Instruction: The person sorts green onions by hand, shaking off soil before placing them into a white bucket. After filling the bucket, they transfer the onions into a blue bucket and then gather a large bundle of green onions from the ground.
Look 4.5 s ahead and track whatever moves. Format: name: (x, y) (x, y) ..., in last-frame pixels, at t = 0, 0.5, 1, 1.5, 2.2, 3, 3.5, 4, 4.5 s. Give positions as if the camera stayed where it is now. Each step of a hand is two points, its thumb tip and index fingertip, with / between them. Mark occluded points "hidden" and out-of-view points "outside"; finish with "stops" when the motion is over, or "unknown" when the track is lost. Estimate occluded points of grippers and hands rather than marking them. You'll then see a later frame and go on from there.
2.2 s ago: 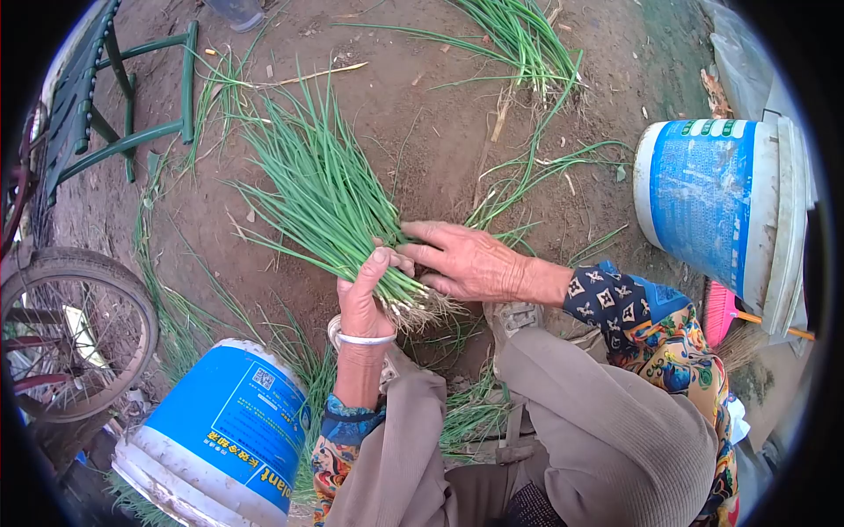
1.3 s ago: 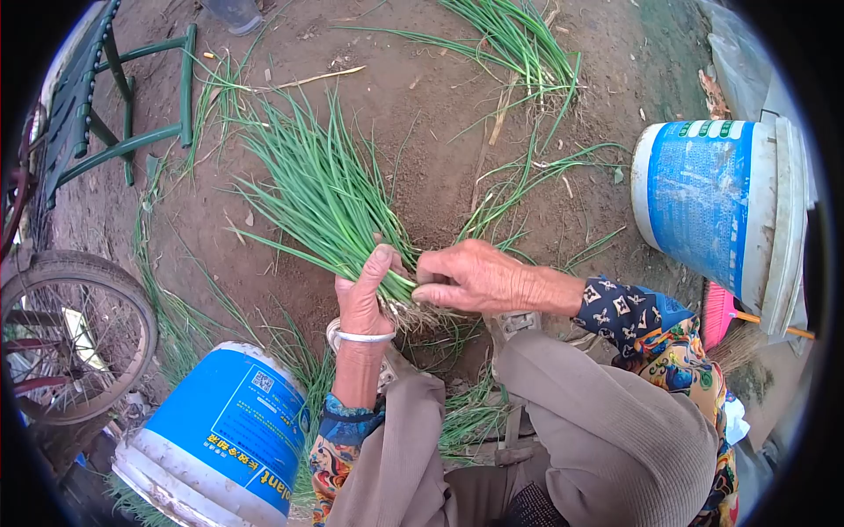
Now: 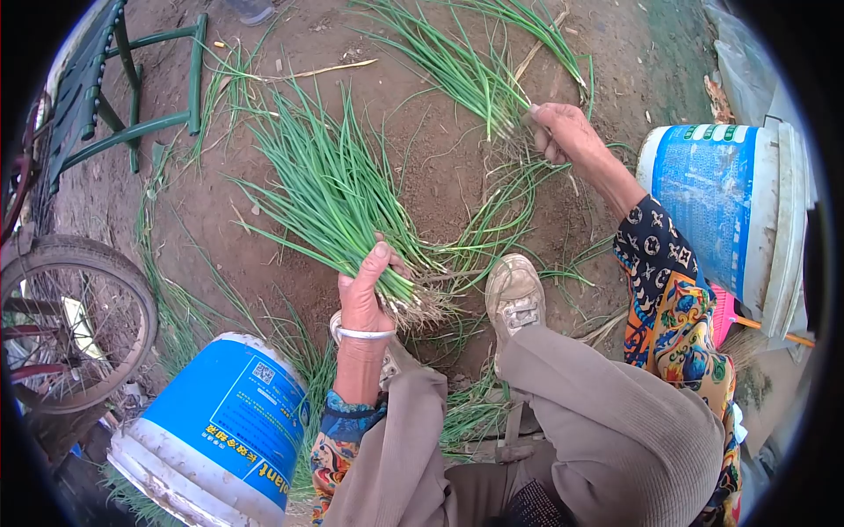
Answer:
bundle of sorted green onions: (338, 221) (333, 219) (334, 225) (335, 224) (337, 223) (338, 221) (352, 200) (289, 218) (314, 209)
small bunch of green onions: (464, 76) (452, 72) (461, 87) (461, 87) (470, 82) (487, 95) (380, 185) hidden hidden
left hand: (384, 246)/(376, 234) (380, 251)/(376, 237) (382, 250)/(376, 236) (381, 252)/(377, 237) (385, 248)/(380, 236) (388, 247)/(383, 235) (414, 234)/(399, 212) (346, 235)/(339, 225) (368, 238)/(366, 228)
right hand: (529, 112)/(529, 128) (494, 124)/(505, 128) (461, 167)/(473, 160) (521, 113)/(525, 112) (495, 128)/(507, 119) (486, 151)/(479, 150) (433, 246)/(431, 247) (527, 121)/(538, 102) (584, 83)/(592, 77)

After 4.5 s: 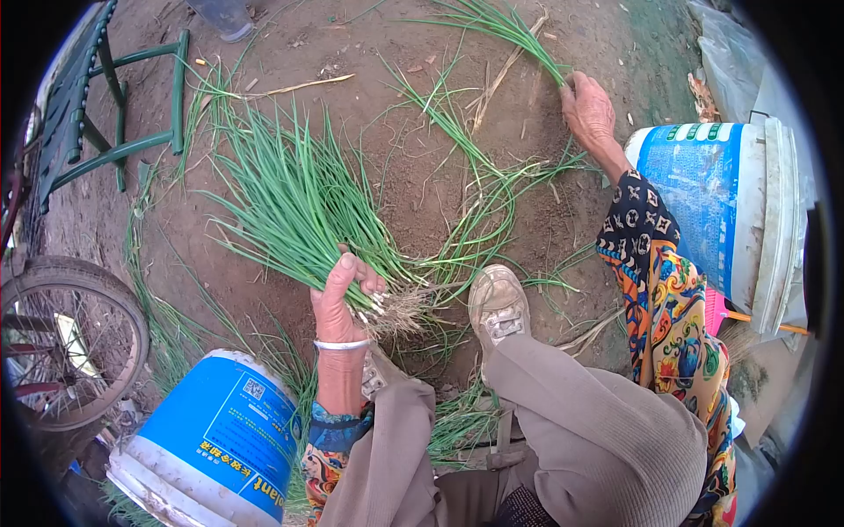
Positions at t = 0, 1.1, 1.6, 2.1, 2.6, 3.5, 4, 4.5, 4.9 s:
bundle of sorted green onions: (293, 231) (254, 253) (295, 235) (289, 256) hidden hidden hidden hidden hidden
left hand: (346, 257)/(345, 247) (285, 252)/(290, 254) (335, 253)/(334, 249) (360, 278)/(338, 255) outside unknown
right hand: (563, 89)/(571, 82) (547, 105)/(559, 98) (517, 127)/(515, 136) (409, 291)/(402, 289) outside/(468, 419) unknown

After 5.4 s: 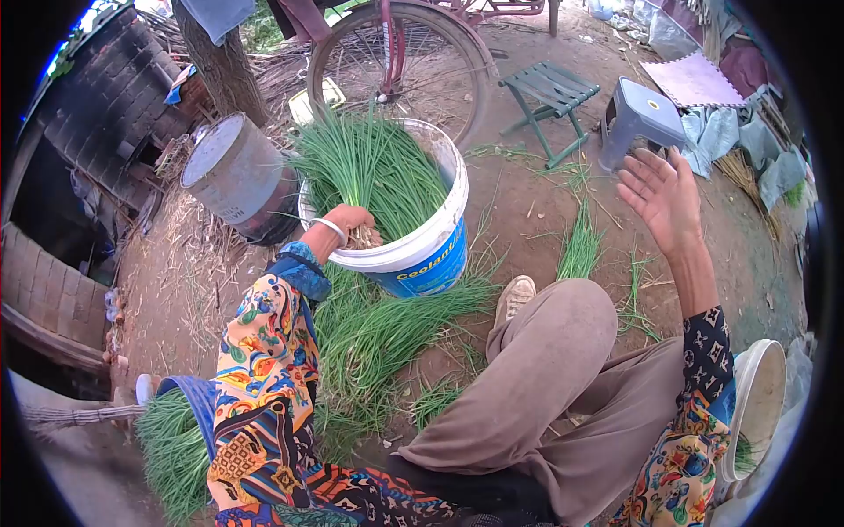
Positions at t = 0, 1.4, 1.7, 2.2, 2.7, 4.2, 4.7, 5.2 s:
white bucket with worn blue label: (754, 408) (754, 408) (754, 408) (736, 408) (733, 400) (733, 400) (734, 408) (729, 428)
left hand: (371, 225)/(372, 227) (369, 216)/(358, 202) (360, 214)/(359, 199) (501, 126)/(498, 112) (591, 256)/(581, 252) (449, 327)/(445, 306) (379, 315)/(369, 302) (737, 377)/(762, 330)
right hand: (671, 145)/(635, 152) (685, 172)/(660, 173) (747, 226)/(740, 222) (732, 407)/(732, 421) (647, 352)/(651, 355) (687, 352)/(694, 342) (725, 415)/(732, 427) (680, 447)/(687, 457)

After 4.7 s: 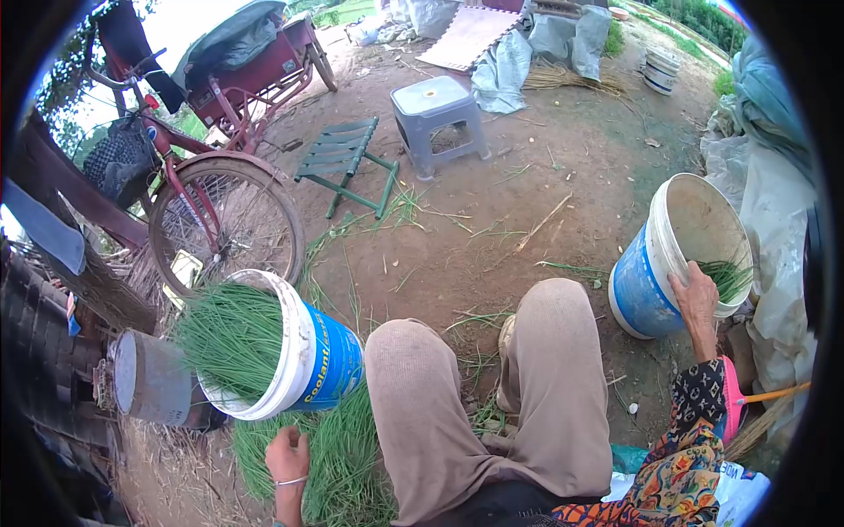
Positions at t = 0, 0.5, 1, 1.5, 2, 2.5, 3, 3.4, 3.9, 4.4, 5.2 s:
white bucket with worn blue label: (682, 257) (692, 275) (683, 304) (687, 304) (688, 296) (689, 299) (681, 270) (679, 267) (600, 269) (662, 241) (590, 219)
large bunch of muddy-rooted green onions: hidden (690, 296) (690, 296) (666, 315) (685, 328) (685, 332) (748, 215) (628, 87) (502, 223) (482, 247) (482, 247)
left hand: (308, 438)/(295, 433) (644, 252)/(635, 191) (637, 264)/(644, 234) (638, 265)/(636, 242) (637, 261)/(629, 241) (641, 257)/(630, 242) (633, 242)/(615, 229) (633, 244)/(620, 226) (637, 235)/(620, 222) (600, 217)/(595, 219) (508, 236)/(514, 240)
right hand: (674, 276)/(691, 277) (651, 341)/(666, 342) (666, 336)/(665, 306) (679, 329)/(680, 313) (684, 351)/(692, 329) (693, 345)/(694, 333) (777, 193)/(763, 171) (645, 58)/(638, 38) (483, 151)/(462, 152) (760, 272)/(756, 277) (674, 215)/(675, 231)

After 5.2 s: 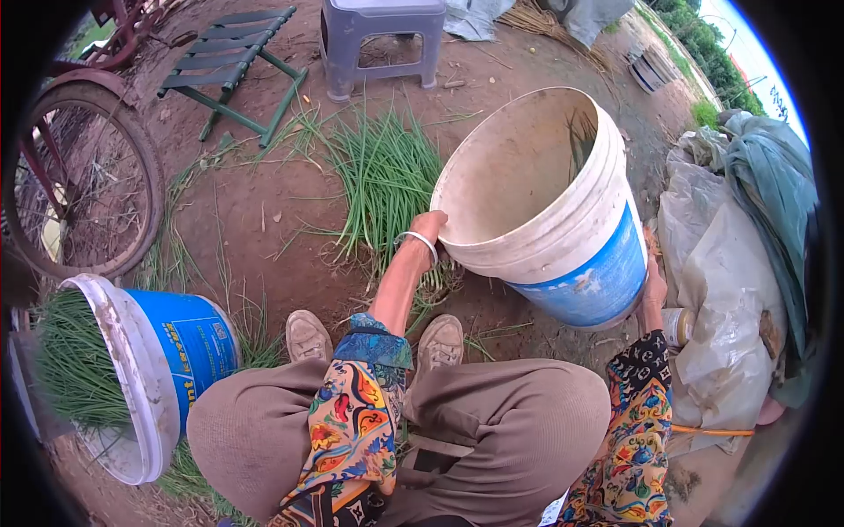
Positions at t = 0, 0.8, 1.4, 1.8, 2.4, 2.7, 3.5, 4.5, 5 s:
white bucket with worn blue label: (547, 211) (566, 182) (632, 180) (666, 297) (636, 340) (670, 384) (667, 340) stops
large bunch of muddy-rooted green onions: (385, 184) (385, 184) (385, 184) (385, 184) (385, 184) (385, 184) (385, 184) (413, 209) (418, 211)
left hand: (444, 216)/(450, 220) (506, 271)/(526, 274) (568, 275)/(582, 281) (575, 302)/(581, 311) (609, 320)/(593, 319) (639, 365)/(620, 355) (414, 318)/(399, 328) (385, 236)/(366, 229) (378, 228)/(364, 219)
right hand: (651, 254)/(641, 263) (620, 39)/(649, 55) (679, 65)/(700, 78) (767, 340)/(760, 340) (647, 412)/(634, 408) (714, 413)/(716, 398) (695, 405)/(700, 395) (656, 400)/(659, 392) (582, 304)/(578, 313)

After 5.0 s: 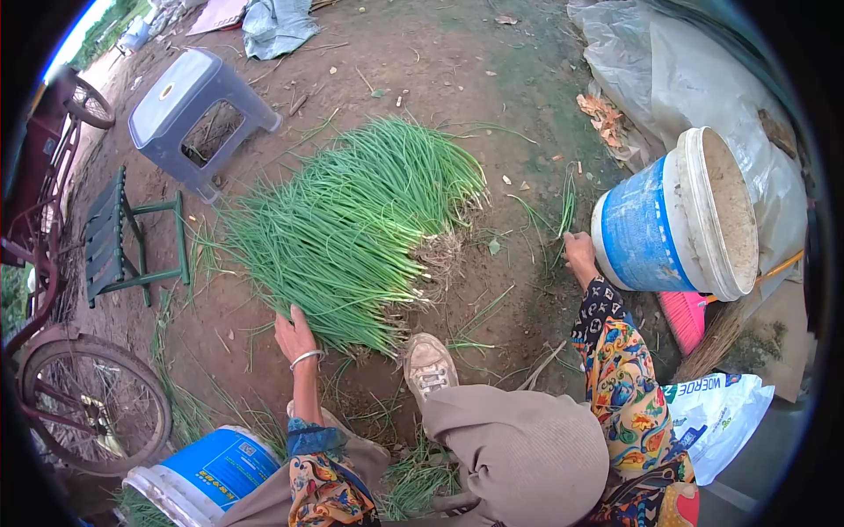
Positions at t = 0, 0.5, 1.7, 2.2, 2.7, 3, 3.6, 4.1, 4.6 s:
large bunch of muddy-rooted green onions: (330, 257) (335, 260) (357, 218) stops
left hand: (295, 307)/(285, 301) (270, 306)/(290, 304) (278, 260)/(253, 258) (213, 490)/(204, 466) outside outside/(433, 526) (406, 526)/(407, 519) (312, 424)/(311, 413) (376, 343)/(378, 341)
right hand: (565, 233)/(567, 243) (481, 185)/(487, 181) (514, 213)/(517, 199) (698, 255)/(663, 209) (530, 317)/(520, 301) (508, 333)/(499, 313) (537, 379)/(526, 358) (435, 302)/(448, 280) (413, 297)/(430, 282)

